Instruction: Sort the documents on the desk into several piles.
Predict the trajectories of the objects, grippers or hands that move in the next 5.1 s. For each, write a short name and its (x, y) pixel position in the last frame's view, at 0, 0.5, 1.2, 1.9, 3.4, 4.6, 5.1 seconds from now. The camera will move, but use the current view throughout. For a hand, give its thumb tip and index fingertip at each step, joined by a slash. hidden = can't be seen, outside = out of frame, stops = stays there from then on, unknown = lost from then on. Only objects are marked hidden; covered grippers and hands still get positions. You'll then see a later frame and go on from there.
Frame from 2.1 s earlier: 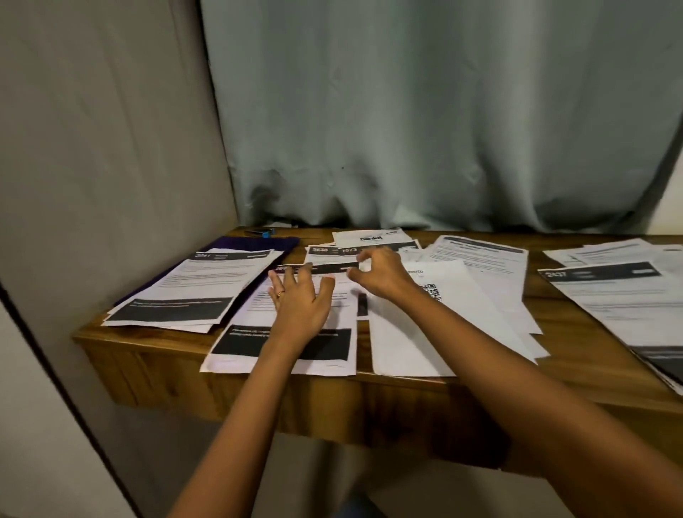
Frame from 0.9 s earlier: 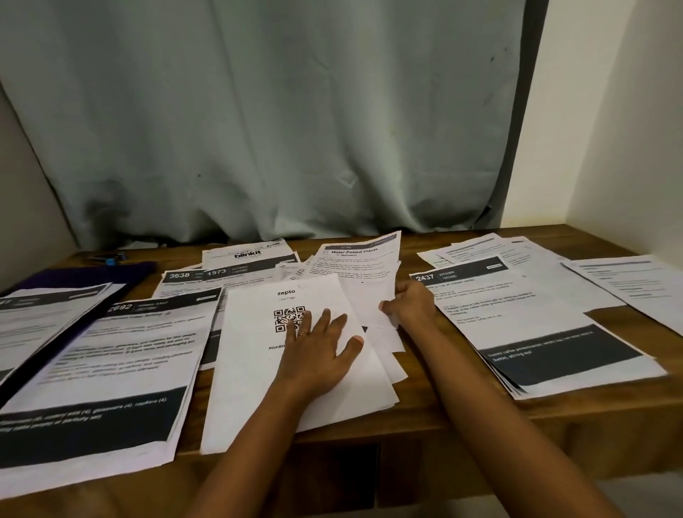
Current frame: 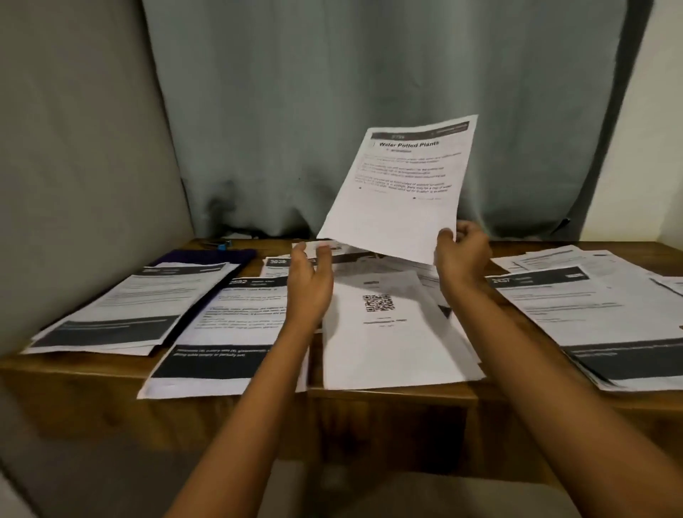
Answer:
"Water Potted Plants" sheet: (403, 190) (225, 254) (146, 304) (146, 301) (166, 300) stops
black-banded sheet numbered 1345: hidden (428, 278) (428, 278) (428, 278) (436, 273) (487, 220) (391, 327)
left hand: (323, 242)/(306, 238) (163, 294)/(127, 277) (126, 314)/(59, 313) (156, 298)/(112, 288) (399, 334)/(380, 307) (383, 301)/(365, 294) (360, 290)/(342, 279)
right hand: (448, 228)/(449, 226) (269, 276)/(269, 272) (170, 310)/(193, 309) (199, 292)/(210, 294) (446, 291)/(460, 287) (539, 235)/(538, 235) (431, 304)/(437, 298)

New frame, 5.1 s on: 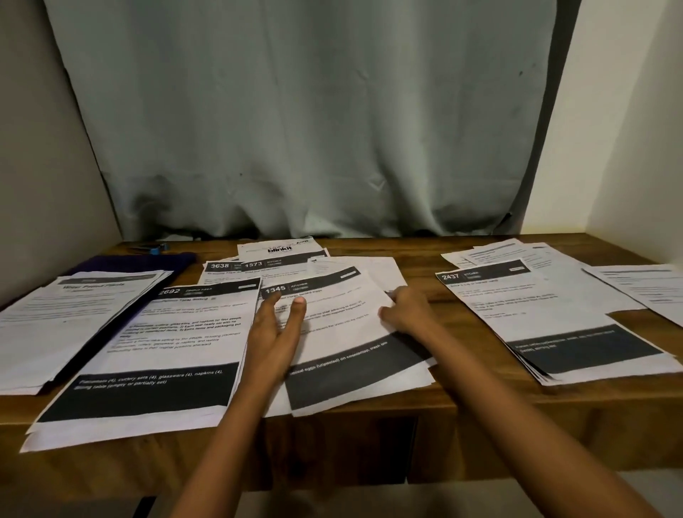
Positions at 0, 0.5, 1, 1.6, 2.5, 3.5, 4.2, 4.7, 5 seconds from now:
black-banded sheet numbered 1345: (337, 335) (341, 338) (351, 340) (359, 341) (433, 292) (391, 321) (406, 326) stops
form with photo and QR code: (376, 271) (376, 271) (392, 274) (412, 306) (336, 331) (312, 327) (285, 289) (241, 259) (327, 274)
left hand: (300, 299)/(282, 286) (330, 341)/(295, 295) (335, 347)/(295, 297) (340, 336)/(302, 302) (323, 328)/(296, 304) (311, 338)/(286, 303) (235, 283)/(238, 270) (177, 272)/(180, 262) (258, 279)/(261, 268)
right hand: (380, 306)/(387, 299) (389, 306)/(407, 297) (417, 313)/(421, 301) (410, 303)/(414, 316) (469, 293)/(483, 286) (370, 318)/(374, 292) (371, 321)/(374, 301) (366, 291)/(364, 285) (386, 279)/(386, 272)

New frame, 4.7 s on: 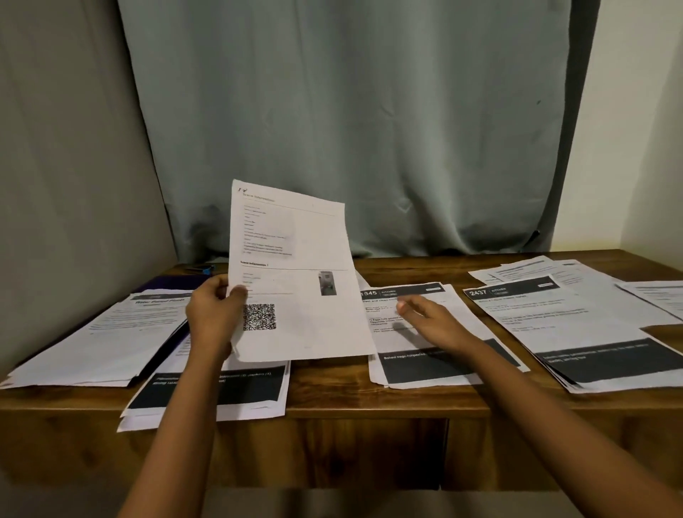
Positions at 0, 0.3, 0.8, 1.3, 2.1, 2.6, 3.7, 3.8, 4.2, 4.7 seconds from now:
form with photo and QR code: (296, 272) (358, 282) (447, 306) (533, 314) (679, 295) outside outside stops
left hand: (239, 286)/(240, 278) (303, 292)/(305, 283) (393, 314)/(383, 297) (490, 321)/(472, 297) (611, 355)/(568, 333) (651, 387)/(585, 339) (539, 316)/(522, 301) (485, 310)/(463, 294) (414, 332)/(386, 316) (350, 312)/(332, 295)
right hand: (397, 303)/(395, 299) (415, 292)/(415, 287) (502, 315)/(498, 307) (592, 313)/(589, 309) outside outside (518, 305)/(509, 292) (487, 308)/(481, 298) (461, 332)/(466, 331) (380, 296)/(387, 291)

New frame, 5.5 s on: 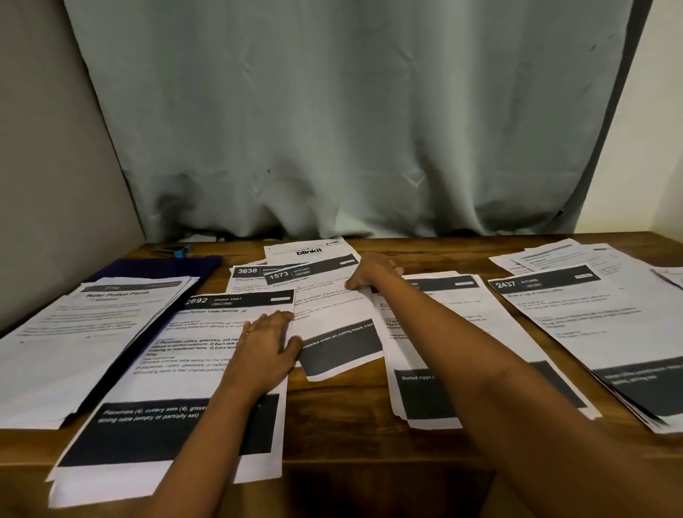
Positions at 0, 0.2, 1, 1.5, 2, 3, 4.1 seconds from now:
black-banded sheet numbered 1573: (329, 314) (326, 314) (329, 304) (334, 186) (348, 238) (444, 302) (649, 345)
left hand: (299, 333)/(294, 310) (296, 331)/(293, 308) (294, 329)/(293, 311) (293, 314)/(293, 314) (219, 258)/(239, 257) (375, 292)/(374, 278) (630, 371)/(602, 323)
right hand: (346, 289)/(364, 274) (347, 287)/(365, 271) (357, 261)/(362, 261) (394, 166)/(397, 170) (403, 191)/(405, 195) (514, 323)/(514, 309) outside

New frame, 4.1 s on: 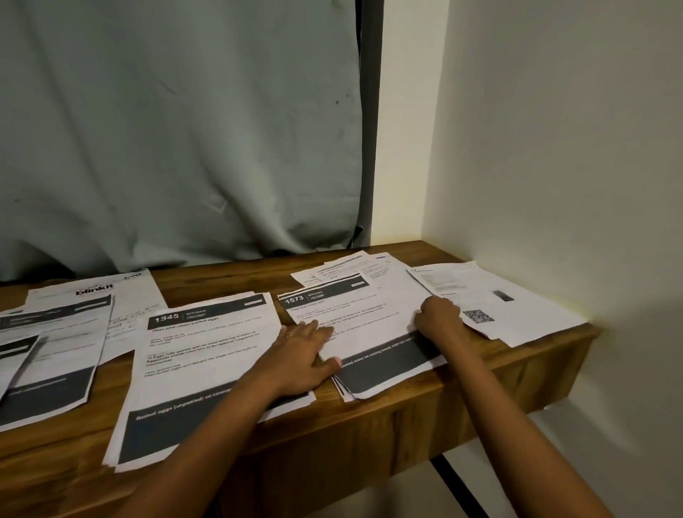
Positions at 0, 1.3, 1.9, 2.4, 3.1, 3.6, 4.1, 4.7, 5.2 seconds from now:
text sheet with thin gray header: (350, 267) (350, 267) (347, 270) (352, 269) (381, 199) (349, 210) (222, 287) (155, 307) (134, 306)
left hand: (341, 356)/(334, 319) (347, 355)/(339, 323) (348, 354)/(340, 324) (347, 352)/(339, 323) (346, 355)/(337, 330) (280, 298)/(275, 288) (19, 381)/(6, 361) outside outside
right hand: (417, 314)/(423, 317) (386, 288)/(407, 295) (391, 285)/(394, 285) (380, 288)/(402, 270) (420, 215)/(419, 217) (380, 246)/(385, 247) (259, 289)/(262, 292) (184, 313)/(194, 310) (161, 311)/(169, 310)

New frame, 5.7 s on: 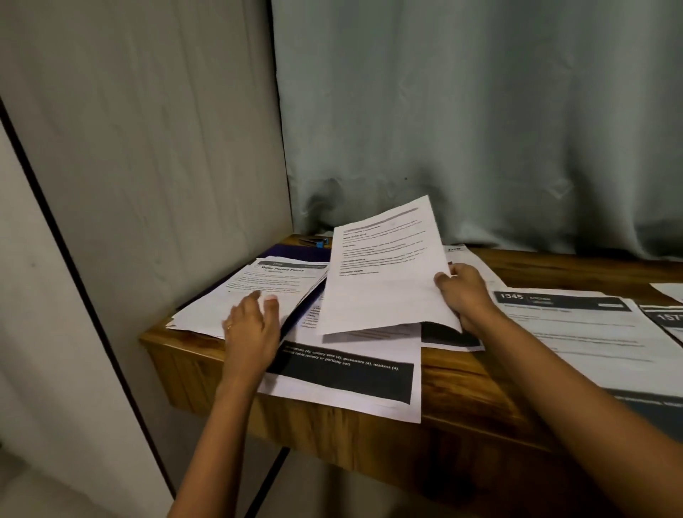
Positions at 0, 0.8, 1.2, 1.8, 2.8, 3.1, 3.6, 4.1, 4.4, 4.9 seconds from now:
text sheet with thin gray header: (386, 269) (275, 296) (250, 298) stops
blinkit sheet with handwriting: (472, 267) (472, 267) (472, 267) (472, 267) (493, 261) (481, 261) (471, 249) (516, 147) (552, 176) (543, 290)
left hand: (270, 294)/(260, 290) (266, 318)/(227, 296) (266, 310)/(249, 300) (356, 296)/(343, 277) (473, 330)/(463, 310) (474, 331)/(461, 309) (473, 329)/(461, 309) (474, 329)/(461, 310) (472, 326)/(458, 312) (466, 309)/(449, 297)
right hand: (438, 273)/(436, 271) (302, 295)/(315, 297) (289, 299)/(300, 302) (394, 297)/(396, 295) (489, 282)/(499, 285) (472, 292)/(487, 281) (493, 259)/(495, 257) (563, 180)/(562, 181) (607, 217)/(605, 219) (593, 301)/(599, 305)

